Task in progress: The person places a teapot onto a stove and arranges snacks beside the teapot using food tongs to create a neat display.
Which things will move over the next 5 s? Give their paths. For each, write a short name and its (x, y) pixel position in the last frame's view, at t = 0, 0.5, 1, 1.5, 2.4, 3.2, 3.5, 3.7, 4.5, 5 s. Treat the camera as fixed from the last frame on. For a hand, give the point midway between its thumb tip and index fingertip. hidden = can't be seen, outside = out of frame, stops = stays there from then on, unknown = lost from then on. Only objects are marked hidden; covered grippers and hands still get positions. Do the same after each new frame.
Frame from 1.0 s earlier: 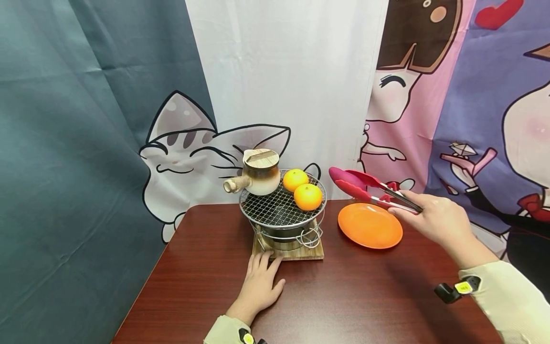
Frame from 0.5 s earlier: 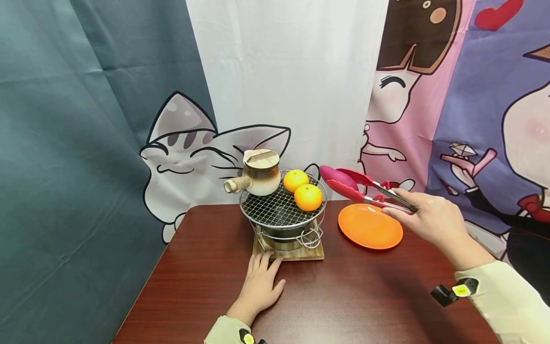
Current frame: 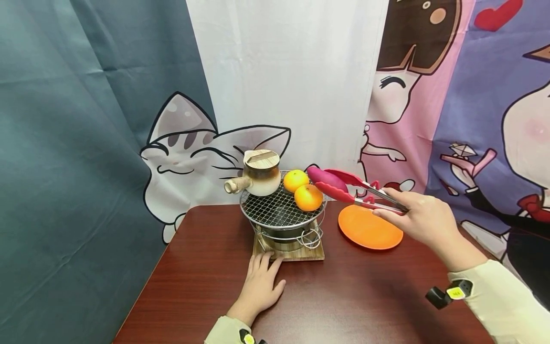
purple sweet potato: (326, 179) (312, 183) (297, 190) (281, 198) (278, 204) stops
red-tipped food tongs: (364, 194) (348, 194) (334, 199) (318, 203) (310, 206) (310, 206) (314, 204) (320, 197) (363, 186) (390, 187)
right hand: (382, 204) (367, 206) (350, 207) (331, 209) (321, 209) (321, 210) (326, 207) (333, 204) (375, 197) (401, 194)

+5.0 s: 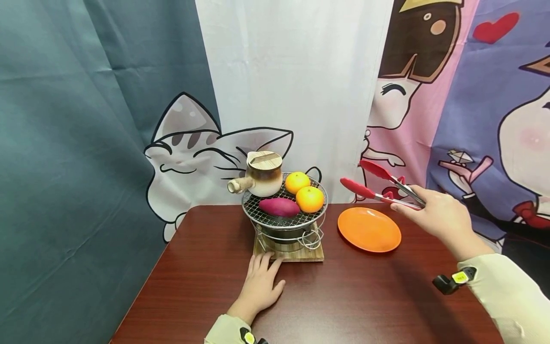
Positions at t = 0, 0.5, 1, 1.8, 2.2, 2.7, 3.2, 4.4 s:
red-tipped food tongs: (390, 190) (406, 196) (419, 206) (422, 231) (425, 235) (427, 236) (430, 238) hidden
right hand: (401, 197) (418, 205) (432, 222) (435, 241) (434, 247) (436, 248) (438, 249) unknown

